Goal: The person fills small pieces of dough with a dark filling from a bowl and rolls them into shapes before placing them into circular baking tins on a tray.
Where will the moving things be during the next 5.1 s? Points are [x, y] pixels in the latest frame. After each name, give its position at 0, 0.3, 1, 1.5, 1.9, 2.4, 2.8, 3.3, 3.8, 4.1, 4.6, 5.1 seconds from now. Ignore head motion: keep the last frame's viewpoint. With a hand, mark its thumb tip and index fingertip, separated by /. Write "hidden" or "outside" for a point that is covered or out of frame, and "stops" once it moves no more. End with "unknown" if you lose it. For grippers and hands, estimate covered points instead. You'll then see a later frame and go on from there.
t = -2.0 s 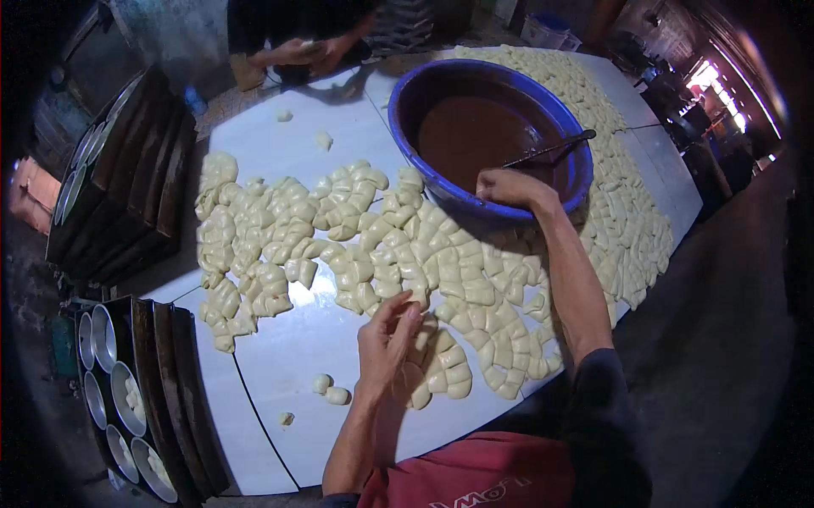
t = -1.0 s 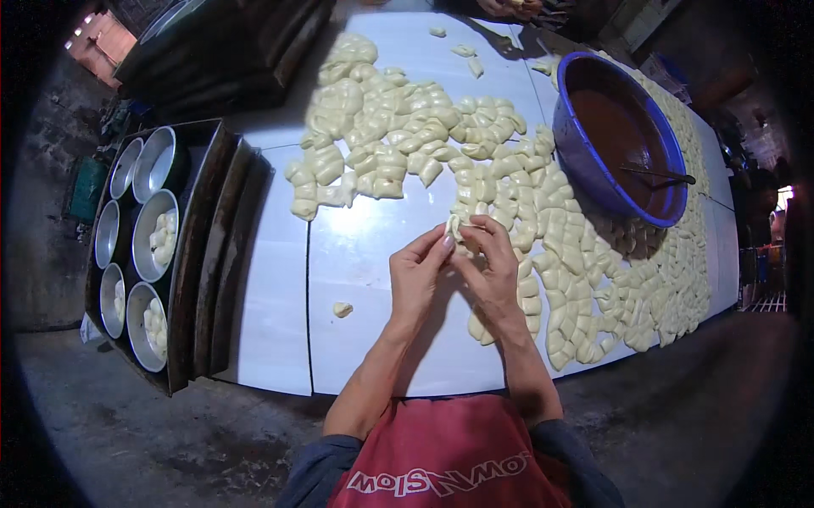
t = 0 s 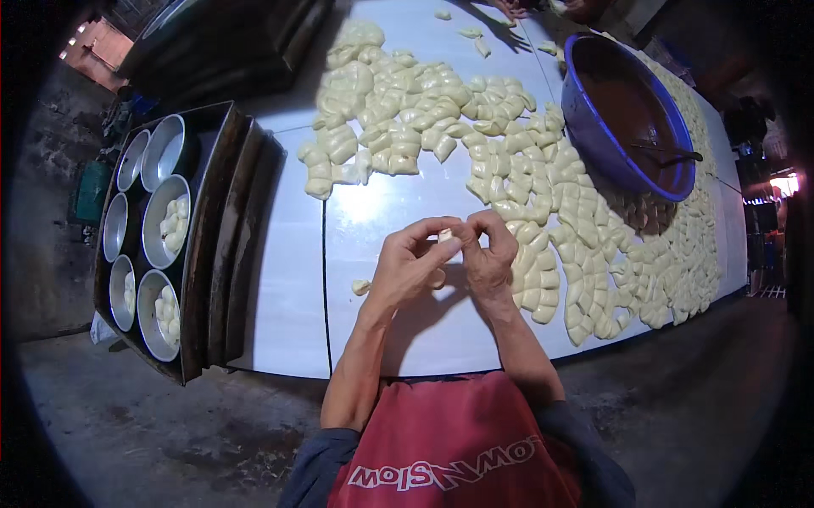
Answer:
small dough piece: [446, 237] [441, 253] [444, 264] stops
small dough piece: [444, 149] [444, 149] [438, 142] [472, 239] [500, 249] [585, 238] [623, 147] [616, 159] [488, 203] [470, 222] [460, 223] [429, 244]
left hand: [447, 229]/[453, 224] [435, 233]/[437, 233] [407, 250]/[398, 232] [459, 244]/[457, 233] [492, 253]/[494, 241] [608, 257]/[591, 198] [573, 232]/[569, 210] [576, 206]/[574, 201] [480, 205]/[478, 201] [468, 195]/[463, 190] [448, 221]/[452, 209] [423, 219]/[430, 220]
right hand: [454, 225]/[464, 222] [449, 260]/[453, 243] [437, 151]/[451, 138] [475, 245]/[473, 222] [496, 255]/[496, 242] [596, 227]/[594, 215] [626, 138]/[625, 138] [622, 133]/[618, 135] [493, 221]/[496, 197] [477, 211]/[472, 199] [455, 230]/[464, 212] [440, 243]/[437, 224]

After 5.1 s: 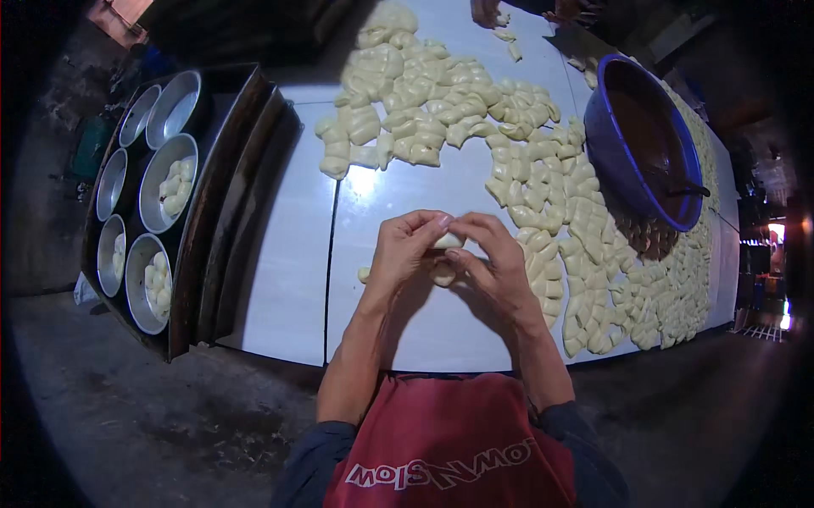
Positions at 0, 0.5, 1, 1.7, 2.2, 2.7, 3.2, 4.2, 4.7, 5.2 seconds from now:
small dough piece: [426, 155] [432, 154] [470, 194] [457, 179] [538, 218] [629, 249] [640, 176] [520, 223] [492, 233] [488, 241]
left hand: [446, 215]/[450, 217] [400, 191]/[391, 174] [422, 161]/[423, 148] [437, 174]/[449, 162] [526, 233]/[512, 205] [626, 257]/[614, 196] [599, 241]/[593, 226] [499, 219]/[499, 215] [494, 206]/[494, 206] [486, 233]/[491, 229]
right hand: [461, 242]/[460, 222] [432, 173]/[436, 161] [483, 198]/[480, 191] [459, 175]/[455, 178] [536, 224]/[531, 207] [607, 245]/[609, 233] [630, 170]/[629, 167] [517, 243]/[529, 210] [499, 236]/[494, 219] [493, 233]/[499, 223]

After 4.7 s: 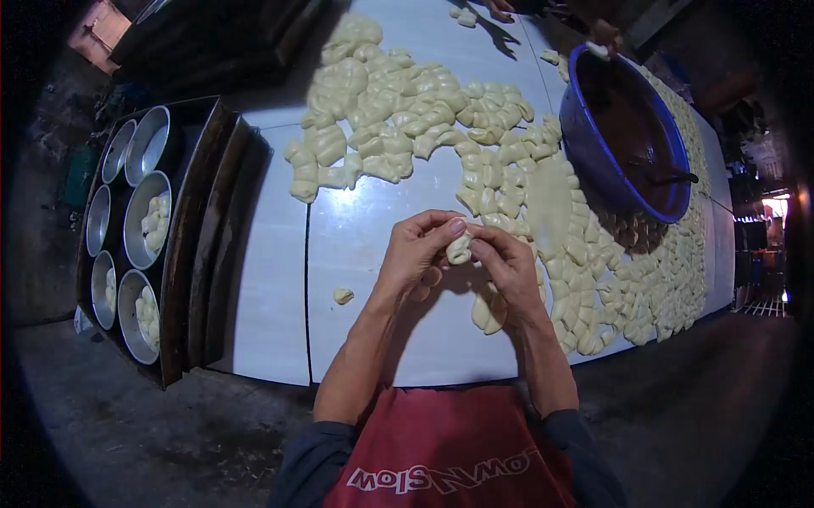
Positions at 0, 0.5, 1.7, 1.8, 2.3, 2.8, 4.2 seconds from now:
small dough piece: [459, 246] [454, 254] [429, 281] stops
small dough piece: hidden hidden [391, 169] [391, 169] [415, 180] [412, 183] [550, 234]
left hand: [461, 218]/[462, 216] [454, 247]/[461, 241] [411, 266]/[419, 255] [414, 262]/[421, 244] [382, 180]/[380, 174] [378, 192]/[375, 184] [534, 246]/[514, 190]
right hand: [469, 248]/[463, 230] [463, 245]/[469, 234] [454, 238]/[453, 229] [440, 208]/[444, 196] [440, 188]/[440, 180] [426, 189]/[432, 187] [542, 231]/[547, 218]

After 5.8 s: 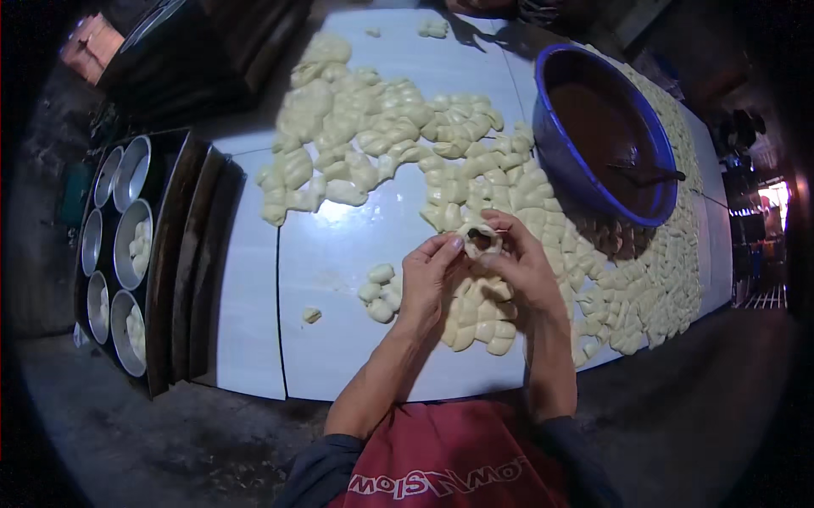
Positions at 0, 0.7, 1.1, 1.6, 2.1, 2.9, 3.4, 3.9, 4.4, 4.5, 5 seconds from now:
small dough piece: [478, 240] [424, 255] [420, 330] [409, 311] hidden hidden hidden hidden hidden hidden hidden
cluster of filled dough rolls: [382, 292] [382, 292] [382, 292] [382, 292] [390, 290] [114, 177] [140, 191] stops
small dough piece: hidden hidden hidden hidden hidden hidden hidden [277, 196] [341, 187] [345, 192] [400, 219]
left hand: [457, 237]/[464, 231] [418, 257]/[418, 246] [418, 327]/[424, 317] [384, 325]/[353, 284] [396, 302]/[386, 264] [133, 186]/[124, 152] [151, 210]/[148, 174] [136, 198]/[126, 166] [206, 224]/[200, 172] [261, 232]/[257, 181] [393, 241]/[379, 188]
right hand: [486, 247]/[486, 221] [431, 277]/[428, 253] [420, 315]/[428, 307] [410, 309]/[427, 280] [406, 296]/[403, 265] [126, 176]/[132, 151] [172, 151]/[178, 144] [230, 123]/[243, 116] [345, 198]/[351, 181] [359, 195]/[363, 185] [430, 205]/[412, 192]

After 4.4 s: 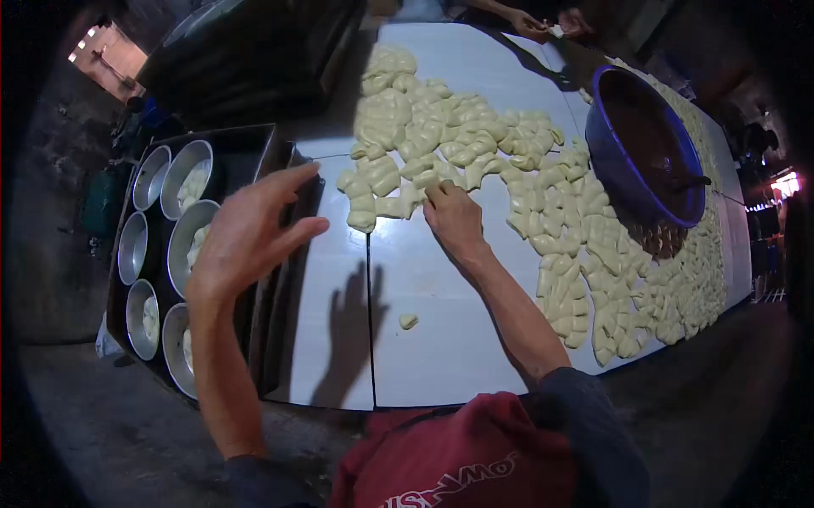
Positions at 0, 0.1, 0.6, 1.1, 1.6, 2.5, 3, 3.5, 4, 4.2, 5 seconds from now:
small dough piece: [430, 193] [435, 198] [497, 224] [501, 257] [505, 282] [598, 271] [634, 180] [648, 179] [530, 253] [501, 256] [491, 284]
left hand: [317, 223]/[305, 167] [374, 234]/[364, 181] [488, 245]/[470, 194] [488, 262]/[473, 239] [497, 281]/[495, 268] [614, 285]/[592, 235] [581, 266]/[575, 252] [590, 260]/[586, 251] [511, 250]/[512, 246] [497, 260]/[492, 247] [489, 279]/[496, 268]
right hand: [427, 205]/[432, 188] [442, 202]/[444, 192] [517, 211]/[498, 199] [506, 257]/[495, 250] [523, 272]/[514, 259] [609, 260]/[601, 252] [632, 180]/[630, 181] [645, 160]/[640, 161] [533, 272]/[540, 236] [503, 275]/[506, 253] [492, 279]/[503, 268]

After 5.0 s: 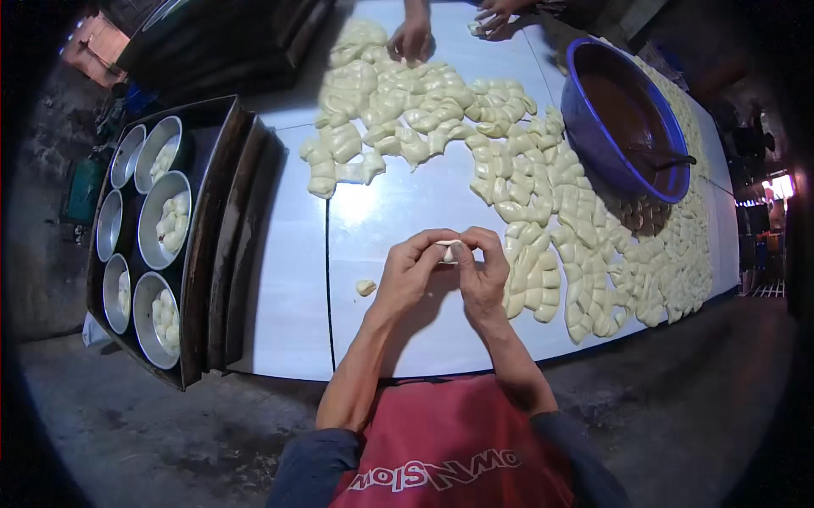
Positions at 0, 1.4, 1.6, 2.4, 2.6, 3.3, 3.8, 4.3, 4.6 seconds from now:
small dough piece: [450, 250] [445, 267] stops
small dough piece: [370, 165] [474, 214] [486, 232] [587, 227] [603, 200] [627, 145] [511, 205] [475, 220] [475, 216]
left hand: [447, 245]/[456, 233] [372, 210]/[369, 198] [440, 237]/[428, 220] [590, 247]/[574, 198] [592, 235]/[574, 195] [571, 212]/[565, 206] [486, 202]/[488, 198] [471, 200]/[472, 199] [470, 221]/[471, 206]
right hand: [451, 245]/[463, 233] [477, 220]/[481, 201] [495, 236]/[502, 206] [581, 227]/[577, 215] [616, 189]/[608, 184] [624, 127]/[619, 129] [507, 223]/[515, 190] [484, 229]/[477, 213] [476, 226]/[479, 208]

